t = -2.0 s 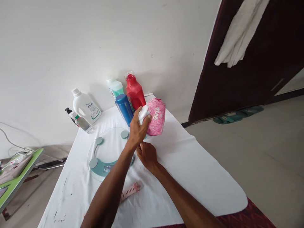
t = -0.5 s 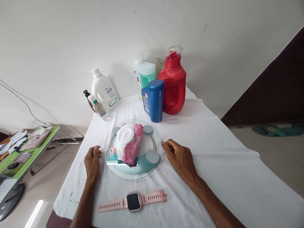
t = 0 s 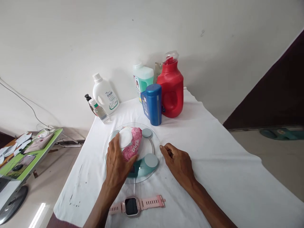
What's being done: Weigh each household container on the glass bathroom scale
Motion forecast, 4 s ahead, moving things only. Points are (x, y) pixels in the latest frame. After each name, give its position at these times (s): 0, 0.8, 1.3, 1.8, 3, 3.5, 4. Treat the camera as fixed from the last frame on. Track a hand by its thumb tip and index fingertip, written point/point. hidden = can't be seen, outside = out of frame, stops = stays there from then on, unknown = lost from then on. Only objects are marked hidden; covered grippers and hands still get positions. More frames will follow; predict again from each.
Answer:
pink wet wipes pack: (129, 143) (114, 115) stops
blue bottle: (152, 104) (152, 104) (152, 104) (154, 99) hidden (116, 134) (116, 135)
left hand: (136, 154)/(118, 132) (112, 115)/(106, 108) (134, 107)/(125, 98) (169, 101)/(146, 86) unknown

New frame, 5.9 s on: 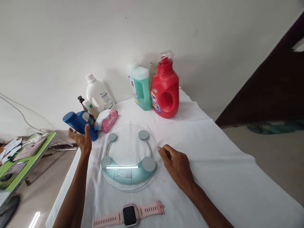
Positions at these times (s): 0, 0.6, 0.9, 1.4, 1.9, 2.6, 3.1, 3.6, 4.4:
translucent jug of green liquid: (140, 86) (140, 80) (141, 81) (126, 93) (107, 128) (108, 129) (108, 129) (107, 133) (119, 92)

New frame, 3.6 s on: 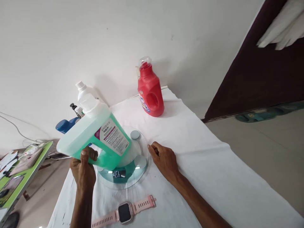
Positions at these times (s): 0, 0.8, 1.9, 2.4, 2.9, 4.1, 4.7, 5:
translucent jug of green liquid: (97, 137) (109, 98) stops
red detergent jug: (150, 90) (150, 90) hidden (140, 92) (104, 119) (105, 136) (104, 137) (99, 139)
left hand: (86, 148)/(89, 157) (103, 89)/(102, 98) unknown

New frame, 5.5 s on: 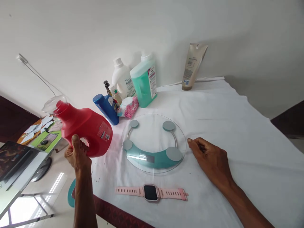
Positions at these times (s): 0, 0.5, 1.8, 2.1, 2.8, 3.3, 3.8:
red detergent jug: (85, 129) (98, 126) stops
beige squeeze tube: (193, 67) (193, 67) (191, 70) (189, 67) (147, 115) (155, 112) (155, 112)
left hand: (76, 134)/(78, 149) (93, 131)/(96, 142) unknown
right hand: (189, 140)/(197, 152) (186, 140)/(195, 153) (183, 77)/(187, 77) (169, 87)/(180, 81) (135, 127)/(144, 124) (201, 129)/(200, 136) (198, 136)/(201, 142)

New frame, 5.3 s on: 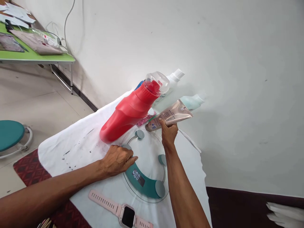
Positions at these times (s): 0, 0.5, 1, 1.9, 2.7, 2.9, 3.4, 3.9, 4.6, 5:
red detergent jug: (130, 112) (130, 112) (133, 115) (185, 153) (184, 152) (184, 152) (184, 152) (184, 151) (222, 144) (214, 137)
right hand: (160, 118)/(166, 119) (113, 126)/(116, 127) (136, 111)/(126, 129) (222, 175)/(192, 185) (196, 193)/(183, 202) (185, 188)/(178, 202) (203, 192)/(189, 191) (214, 167)/(199, 181) (260, 151)/(235, 152) (240, 146)/(222, 144)

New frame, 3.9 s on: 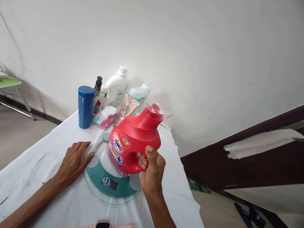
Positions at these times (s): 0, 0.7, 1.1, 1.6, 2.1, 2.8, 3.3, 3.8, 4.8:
red detergent jug: (134, 141) (173, 120) (170, 116) (167, 116) stops
beige squeeze tube: (127, 107) (127, 107) (127, 107) (127, 107) (137, 114) (136, 136) (137, 135) (137, 135) (164, 119)
right hand: (149, 146)/(149, 162) (194, 116)/(183, 123) (186, 116)/(176, 119) (137, 114)/(142, 114) (134, 115)/(136, 119) (131, 148)/(135, 144) (157, 162)/(153, 166) (148, 162)/(150, 161) (148, 126)/(152, 130)

